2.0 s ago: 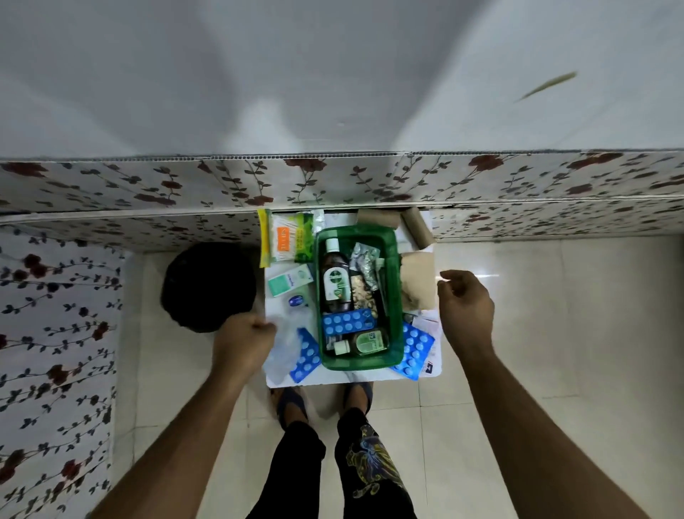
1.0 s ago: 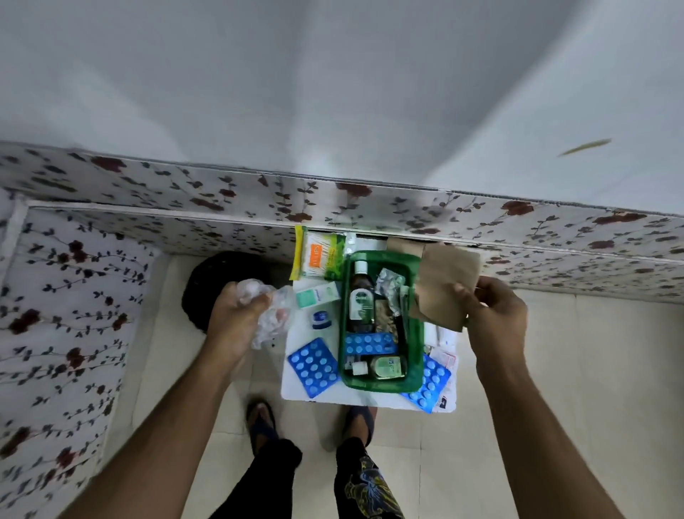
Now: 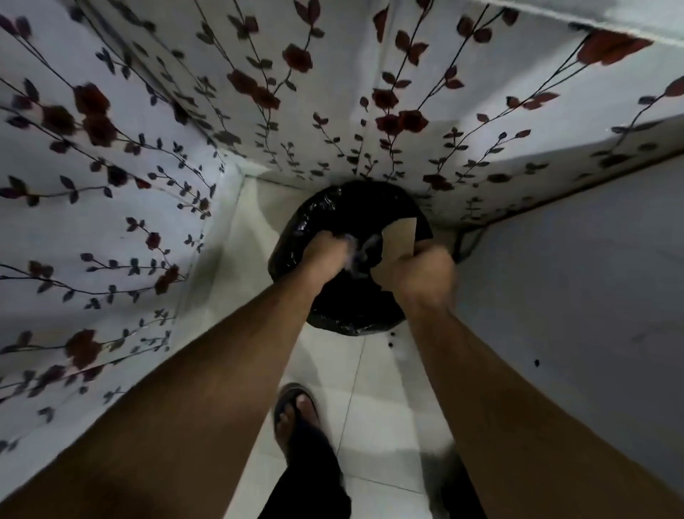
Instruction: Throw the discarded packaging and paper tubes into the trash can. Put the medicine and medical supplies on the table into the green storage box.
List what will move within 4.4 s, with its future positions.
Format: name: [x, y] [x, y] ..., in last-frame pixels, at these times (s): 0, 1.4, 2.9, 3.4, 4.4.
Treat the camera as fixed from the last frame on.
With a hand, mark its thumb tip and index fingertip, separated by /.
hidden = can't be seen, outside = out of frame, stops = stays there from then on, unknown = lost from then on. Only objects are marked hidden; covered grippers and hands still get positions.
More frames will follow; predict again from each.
flat brown paper piece: [395, 248] [362, 258] stops
left hand: [346, 241]/[346, 248] outside outside outside outside

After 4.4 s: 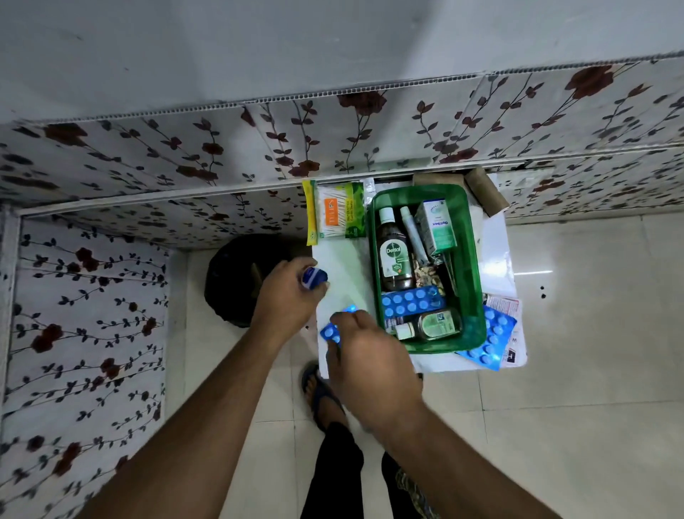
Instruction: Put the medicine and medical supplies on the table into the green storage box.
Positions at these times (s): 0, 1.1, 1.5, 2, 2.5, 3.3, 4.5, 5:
small blue jar: [313, 278] [343, 250] [386, 254] [424, 271] [423, 264] stops
blue pill blister pack: [337, 326] [437, 296] [425, 312] [430, 322] stops
blue pill blister pack: [491, 337] [491, 337] [491, 337] [491, 337] [492, 335] [412, 301] [412, 308] [412, 308]
brown bandage roll: [486, 192] [486, 192] [486, 192] [486, 192] [486, 192] [486, 192] [514, 194] [547, 220]
white gauze roll: [477, 223] [477, 223] [477, 223] [477, 223] [477, 223] [477, 223] [477, 223] [475, 240]
left hand: [322, 286]/[312, 265] [353, 260]/[342, 226] [398, 264]/[387, 227] [433, 287]/[427, 253] [385, 259]/[388, 248] [362, 249]/[376, 241] [488, 183]/[485, 173] [479, 209]/[491, 206]
right hand: [335, 347]/[335, 324] [460, 275]/[451, 267] [467, 305]/[451, 277] [524, 291]/[513, 280] [497, 331]/[500, 308] [419, 282]/[411, 269] [524, 181]/[515, 208] [562, 204]/[547, 221]

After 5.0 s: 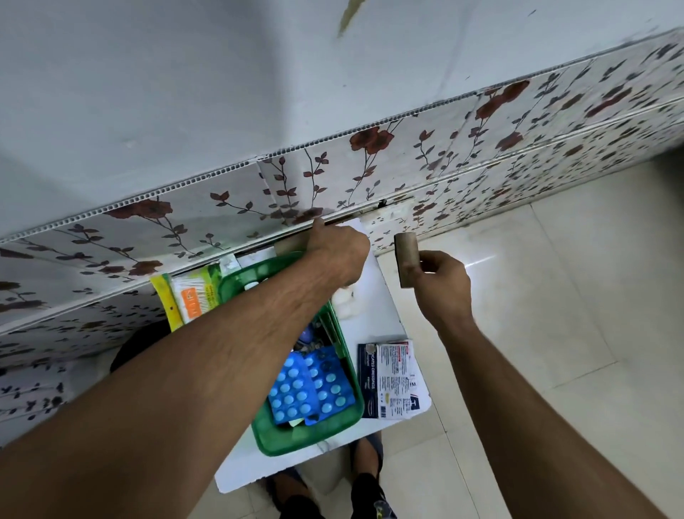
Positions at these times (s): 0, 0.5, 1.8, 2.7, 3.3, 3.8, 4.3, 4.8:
brown bandage roll: [407, 259] [357, 294] [253, 389] stops
white gauze roll: [344, 296] [266, 362] hidden [332, 379] stops
brown bandage roll: [291, 244] [291, 244] [291, 244] [294, 244] [306, 256] [243, 313] [246, 324] [247, 320]
yellow-green cotton swab packet: [189, 297] [189, 297] [189, 297] [174, 311] [149, 327] [164, 342] [171, 334] [312, 298]
left hand: [343, 263]/[351, 258] [257, 338]/[255, 321] [182, 334]/[174, 319] [144, 310]/[152, 305] [111, 326]/[122, 318] [120, 343]/[127, 331] [125, 330]/[130, 319] [211, 277]/[218, 264]
right hand: [410, 244]/[406, 261] [357, 282]/[361, 286] [262, 336]/[276, 338] [305, 240]/[314, 228] [314, 271]/[326, 262] [250, 313]/[273, 337] [254, 316]/[258, 317] [327, 305]/[341, 296]

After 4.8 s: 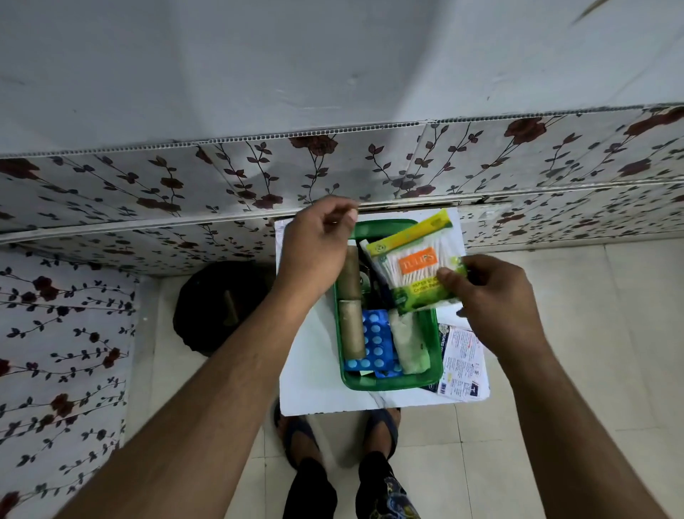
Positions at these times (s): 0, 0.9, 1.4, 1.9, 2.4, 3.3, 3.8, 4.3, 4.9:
yellow-green cotton swab packet: [416, 263] [386, 260] [396, 256] stops
silver foil pill strip: [313, 216] [313, 216] [302, 228] [270, 234] [382, 326] [379, 354] stops
navy and white printed packet: [460, 364] [460, 364] [460, 364] [460, 364] [460, 364] [461, 363] [478, 356] [515, 326] [351, 289]
white Hansaplast plaster packet: hidden hidden hidden hidden hidden hidden [509, 371] [509, 371] [463, 361]
left hand: [348, 217]/[357, 208] [294, 265]/[307, 257] [288, 240]/[277, 247] [250, 247]/[243, 245] [367, 293]/[383, 282] [344, 286]/[351, 274] [355, 289]/[363, 278] [404, 291]/[406, 278] [332, 274]/[341, 263]
right hand: [439, 269]/[448, 267] [387, 290]/[395, 258] [380, 244]/[372, 238] [382, 224]/[371, 218] [469, 281]/[456, 273] [449, 361]/[488, 342] [474, 352]/[486, 346] [511, 324]/[510, 316] [455, 347]/[486, 337]

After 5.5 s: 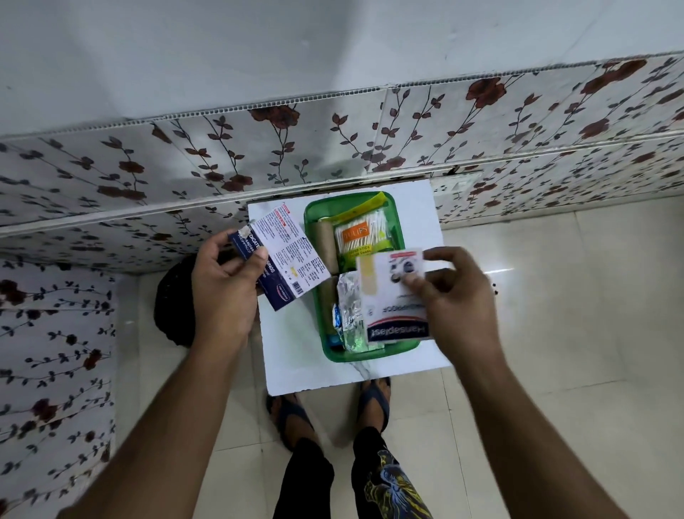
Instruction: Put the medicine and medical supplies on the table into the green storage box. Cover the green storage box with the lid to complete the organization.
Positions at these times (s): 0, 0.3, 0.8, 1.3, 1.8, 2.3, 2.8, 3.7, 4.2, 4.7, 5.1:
brown bandage roll: [328, 300] [328, 300] [328, 300] [328, 300] [328, 300] [328, 300] [328, 300] [357, 273] hidden hidden hidden
navy and white printed packet: [280, 257] [279, 259] [348, 235] [360, 239] [351, 239] [342, 239] [342, 239] [342, 239] [342, 239] hidden hidden
white Hansaplast plaster packet: [394, 295] [362, 304] [363, 305] [363, 305] [363, 305] [363, 305] [363, 305] [363, 305] [363, 305] hidden hidden
green storage box: [361, 276] [361, 276] [361, 276] [361, 276] [361, 276] [361, 276] [362, 277] [400, 274] [354, 281] stops
green lid with yellow label: hidden hidden hidden hidden hidden hidden hidden [251, 278] [271, 255] [334, 242] [365, 268]
left hand: [260, 252]/[241, 232] [261, 254]/[239, 232] [341, 226]/[329, 193] [373, 263]/[356, 216] [327, 235]/[327, 209] [275, 261]/[284, 241] [298, 278]/[306, 268] [223, 272]/[210, 280] [276, 246]/[254, 267] [301, 224]/[284, 232] [318, 260]/[306, 253]
right hand: [408, 272]/[424, 257] [379, 318]/[387, 276] [396, 281]/[395, 266] [402, 267]/[400, 249] [364, 278]/[359, 238] [367, 271]/[372, 227] [406, 280]/[412, 290] [441, 288]/[439, 290] [370, 288]/[369, 258] [382, 308]/[368, 280] [401, 306]/[399, 274]

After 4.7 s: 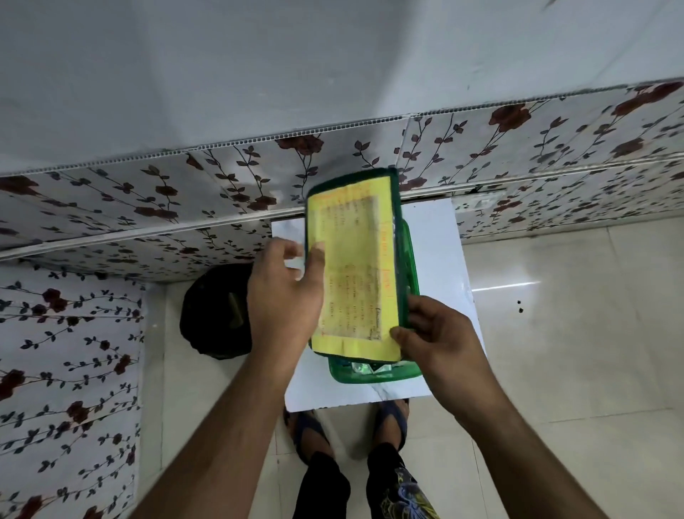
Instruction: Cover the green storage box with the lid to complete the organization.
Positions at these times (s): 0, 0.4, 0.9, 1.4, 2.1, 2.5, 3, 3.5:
green lid with yellow label: [355, 265] [385, 290] [371, 301] [373, 300] [374, 303] [372, 302] [371, 306] [371, 308]
left hand: [323, 248]/[307, 254] [339, 281]/[327, 273] [335, 286]/[332, 262] [326, 298]/[339, 291] [323, 214]/[329, 249] [329, 266]/[331, 270] [346, 315]/[342, 312] [349, 373]/[348, 349]
right hand: [402, 333]/[389, 305] [421, 329]/[419, 298] [406, 341]/[404, 317] [406, 347]/[404, 312] [400, 210]/[393, 235] [405, 274]/[400, 265] [401, 323]/[404, 307] [409, 364]/[403, 343]

